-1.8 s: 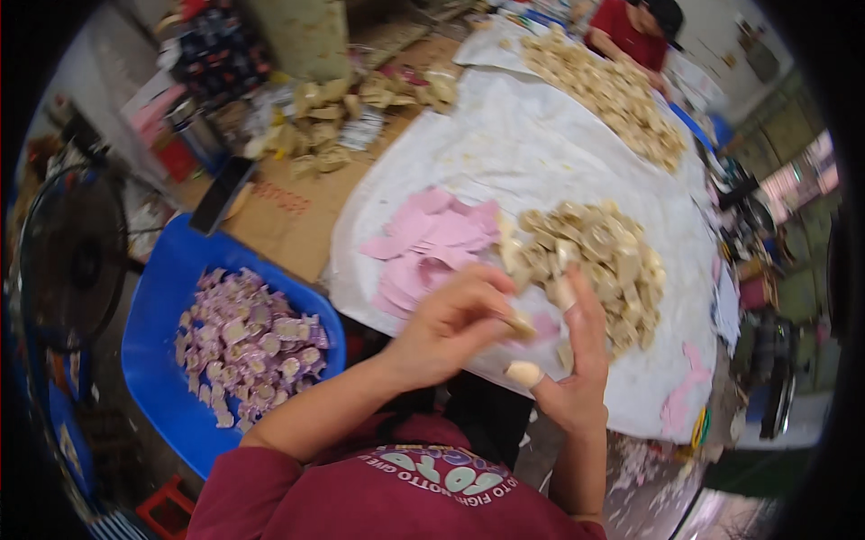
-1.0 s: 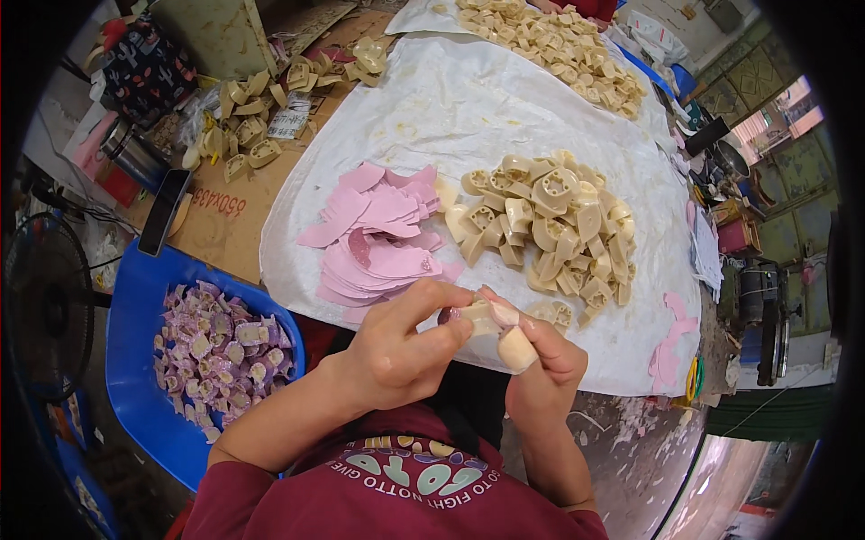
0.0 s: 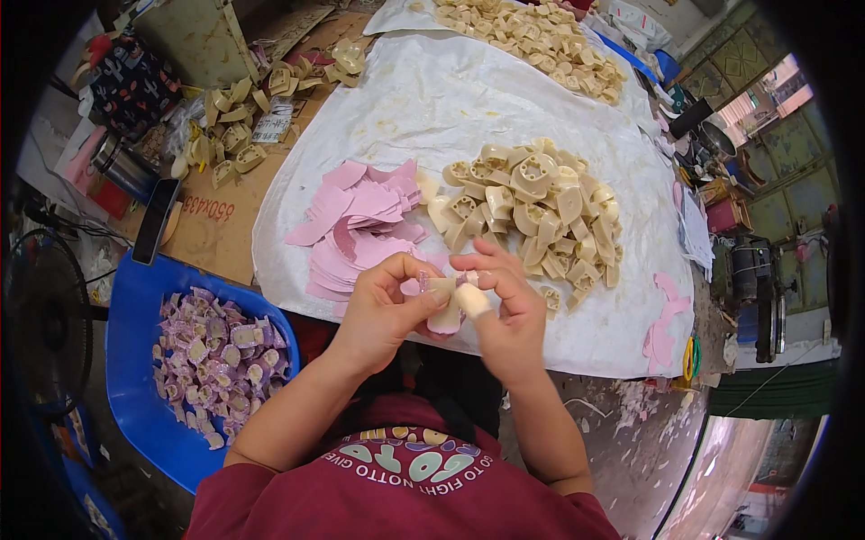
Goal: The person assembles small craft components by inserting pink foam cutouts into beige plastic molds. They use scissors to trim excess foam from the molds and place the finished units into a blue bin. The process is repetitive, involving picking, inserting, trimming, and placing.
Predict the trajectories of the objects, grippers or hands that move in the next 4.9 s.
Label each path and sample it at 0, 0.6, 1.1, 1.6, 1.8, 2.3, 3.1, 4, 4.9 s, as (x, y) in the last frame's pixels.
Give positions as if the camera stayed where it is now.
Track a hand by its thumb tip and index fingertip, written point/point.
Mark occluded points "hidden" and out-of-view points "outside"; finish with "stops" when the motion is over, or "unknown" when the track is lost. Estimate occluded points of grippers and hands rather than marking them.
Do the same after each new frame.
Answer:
beige plastic mold: (443, 302) (457, 277) (437, 300) (431, 288) (431, 286) (453, 300) (432, 304) (454, 282) (452, 275)
pink foam cutout: (418, 285) (430, 272) (433, 275) (419, 261) (426, 266) (435, 289) (432, 285) (451, 264) (448, 261)
left hand: (442, 292)/(435, 285) (443, 290)/(431, 247) (413, 261)/(416, 218) (427, 258)/(420, 209) (431, 261)/(420, 208) (439, 306)/(432, 220) (411, 315)/(448, 264) (460, 302)/(434, 271) (457, 288)/(431, 266)
right hand: (461, 294)/(460, 278) (477, 285)/(477, 270) (445, 303)/(438, 256) (431, 286)/(423, 245) (424, 307)/(428, 247) (451, 311)/(445, 255) (455, 296)/(447, 281) (476, 265)/(463, 250) (470, 279)/(457, 244)

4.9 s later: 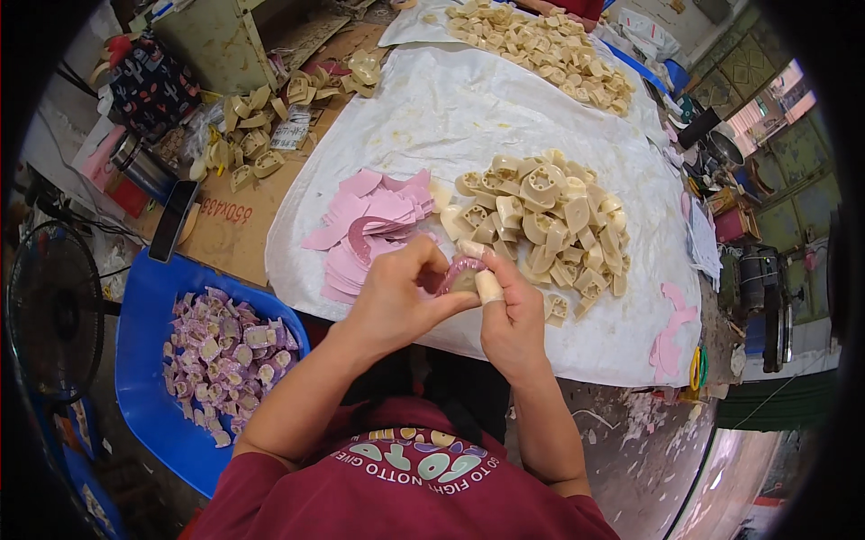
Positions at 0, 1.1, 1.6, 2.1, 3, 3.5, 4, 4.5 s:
beige plastic mold: (464, 281) (396, 315) hidden hidden hidden hidden hidden hidden
pink foam cutout: (459, 267) (408, 295) hidden hidden hidden hidden hidden hidden
beige plastic mold: (536, 310) (536, 310) (536, 310) (535, 315) (533, 322) (408, 337) (433, 321) (433, 322)
pink foam cutout: (362, 228) (362, 228) (362, 228) (411, 200) (452, 283) (436, 273) (407, 287) (391, 289)
left hand: (468, 293)/(443, 272) (389, 262)/(413, 276) (201, 323)/(182, 306) (400, 313)/(403, 286) (417, 263)/(444, 253) (391, 250)/(425, 237) (387, 276)/(433, 255) (385, 275)/(435, 255)
right hand: (481, 284)/(469, 251) (414, 303)/(392, 326) (416, 271)/(415, 249) (444, 199)/(443, 195) (551, 330)/(544, 303) (421, 342)/(432, 305) (443, 331)/(459, 307) (438, 331)/(454, 306)

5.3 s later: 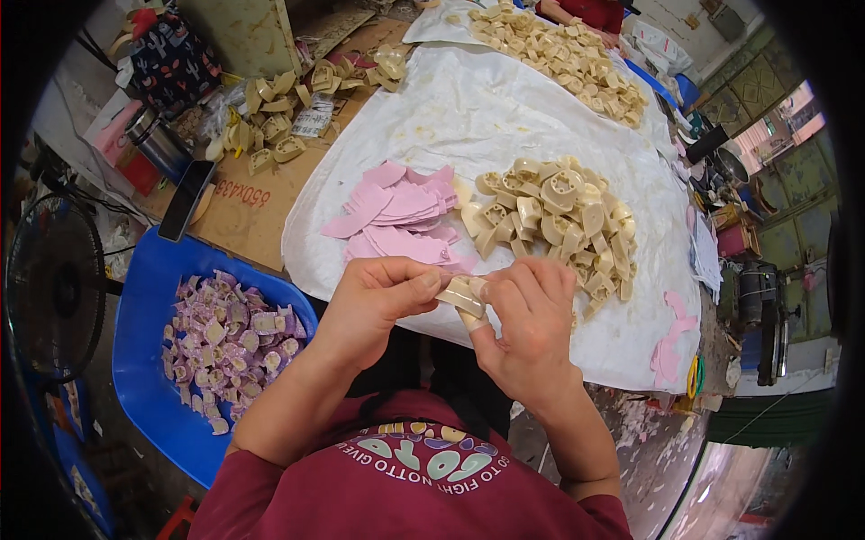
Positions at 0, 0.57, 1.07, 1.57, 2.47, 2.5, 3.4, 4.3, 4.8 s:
beige plastic mold: (462, 296) (469, 309) (471, 295) (478, 304) (440, 291) (452, 301) (481, 299) (470, 296) (493, 268)
pink foam cutout: (449, 279) (451, 291) (452, 301) (458, 293) (474, 275) (486, 281) (467, 292) (455, 288) (469, 260)
left hand: (434, 277)/(445, 278) (456, 296)/(466, 278) (467, 282)/(483, 270) (472, 292)/(479, 285) (434, 305)/(427, 290) (437, 311)/(433, 299) (463, 312)/(472, 303) (472, 289)/(459, 282) (468, 280)/(469, 246)
right hand: (483, 314)/(489, 294) (488, 319)/(493, 301) (474, 312)/(485, 293) (479, 308)/(488, 297) (497, 315)/(535, 245) (500, 317)/(531, 247) (486, 322)/(496, 287) (487, 296)/(482, 284) (508, 284)/(510, 267)

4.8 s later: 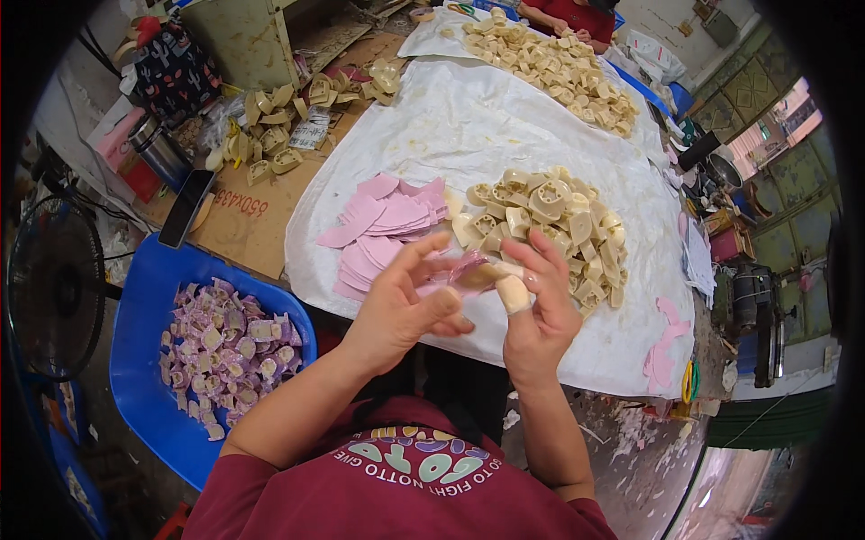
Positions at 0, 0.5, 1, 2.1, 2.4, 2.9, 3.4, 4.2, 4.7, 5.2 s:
beige plastic mold: (481, 275) (448, 293) (444, 295) (474, 323) (471, 322) (444, 342) (476, 338) (492, 310) (530, 321) (553, 325)
pink foam cutout: (457, 267) (445, 266) (432, 267) (454, 309) (466, 316) (461, 330) (457, 343) (496, 294) (539, 309) (557, 313)
left hand: (456, 287)/(459, 255) (425, 263)/(445, 229) (440, 261)/(445, 221) (455, 331)/(450, 239) (467, 355)/(452, 240) (415, 337)/(466, 315) (460, 354)/(477, 317) (497, 324)/(480, 294) (532, 338)/(519, 309) (564, 328)/(563, 297)
right hand: (495, 291)/(497, 274) (450, 315)/(459, 260) (455, 290)/(438, 256) (483, 337)/(460, 279) (485, 314)/(465, 276) (454, 322)/(449, 309) (508, 337)/(495, 325) (515, 300)/(505, 286) (541, 329)/(544, 304) (668, 388)/(682, 374)

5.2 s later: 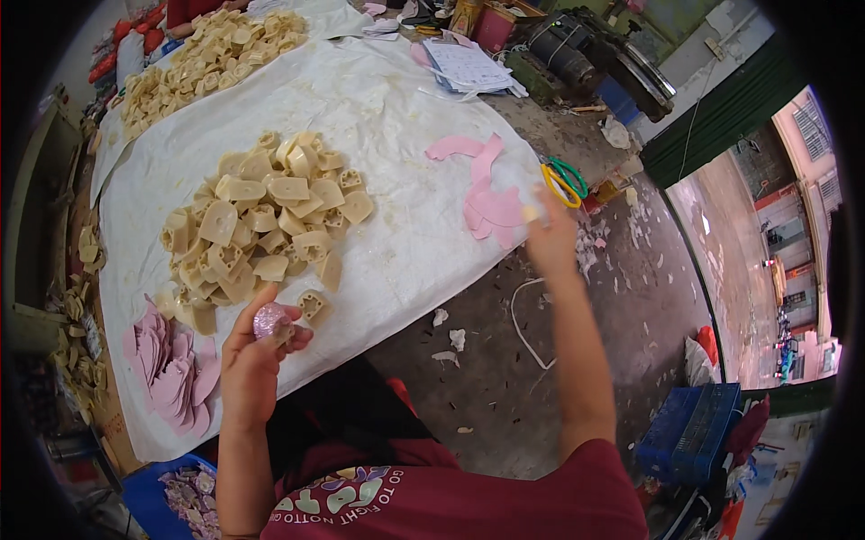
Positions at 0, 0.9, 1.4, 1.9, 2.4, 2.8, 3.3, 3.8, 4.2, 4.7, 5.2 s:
beige plastic mold: (277, 331) (238, 354) (220, 375) (184, 409) (186, 409) (188, 405) (191, 412) (198, 425) (202, 428) (205, 435) (175, 446)
pink foam cutout: (269, 319) (230, 340) (211, 363) (174, 396) (175, 395) (179, 392) (181, 398) (192, 411) (197, 414) (201, 421) (169, 434)
yellow and green scissors: (565, 184) (597, 174) (333, 373) (248, 440) (253, 437) (260, 433) (276, 428) (280, 440) (283, 441) (279, 445) (237, 410)
left hand: (277, 332)/(275, 289) (209, 327)/(238, 324) (187, 356)/(216, 344) (151, 388)/(175, 377) (154, 388)/(179, 379) (154, 382)/(186, 375) (156, 378)/(193, 385) (170, 385)/(211, 407) (176, 388)/(214, 407) (180, 393)/(222, 419) (139, 421)/(173, 416)
right hand: (533, 215)/(538, 188) (599, 183)/(600, 178) (347, 442)/(322, 404) (257, 452)/(273, 462) (262, 454)/(270, 453) (270, 451)/(277, 451) (287, 455)/(293, 446) (296, 465)/(304, 461) (300, 464)/(304, 462) (294, 467)/(308, 462) (259, 451)/(252, 430)

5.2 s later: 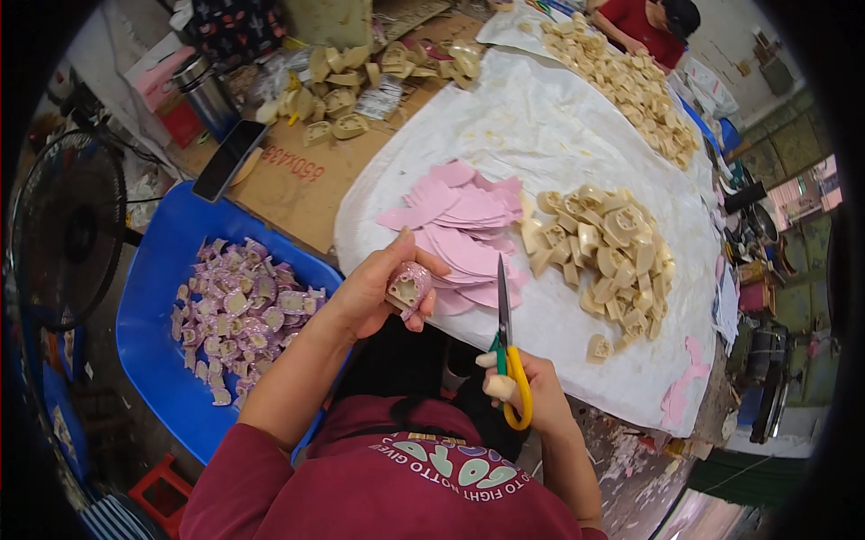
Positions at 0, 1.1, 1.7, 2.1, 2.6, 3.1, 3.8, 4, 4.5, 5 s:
beige plastic mold: (406, 290) (349, 275) (354, 283) (356, 298) (340, 269) (224, 290) hidden hidden hidden hidden
pink foam cutout: (416, 277) (352, 256) (362, 265) (367, 282) (347, 256) (233, 280) hidden hidden hidden hidden
yellow and green scissors: (507, 346) (414, 354) (428, 362) (437, 371) (407, 396) (345, 177) stops
left hand: (403, 229)/(443, 274) (325, 225)/(370, 245) (343, 221)/(389, 263) (363, 234)/(397, 295) (331, 215)/(369, 255) (204, 264)/(226, 268) (352, 266)/(352, 251) (405, 241)/(408, 223) (394, 223)/(400, 208) (390, 219)/(385, 206)
right hand: (481, 386)/(480, 363) (413, 376)/(398, 383) (427, 393)/(422, 396) (443, 399)/(431, 403) (414, 437)/(410, 414) (344, 197)/(337, 209) (507, 300)/(512, 288) (533, 260)/(541, 249) (535, 312)/(542, 294) (714, 520)/(692, 533)

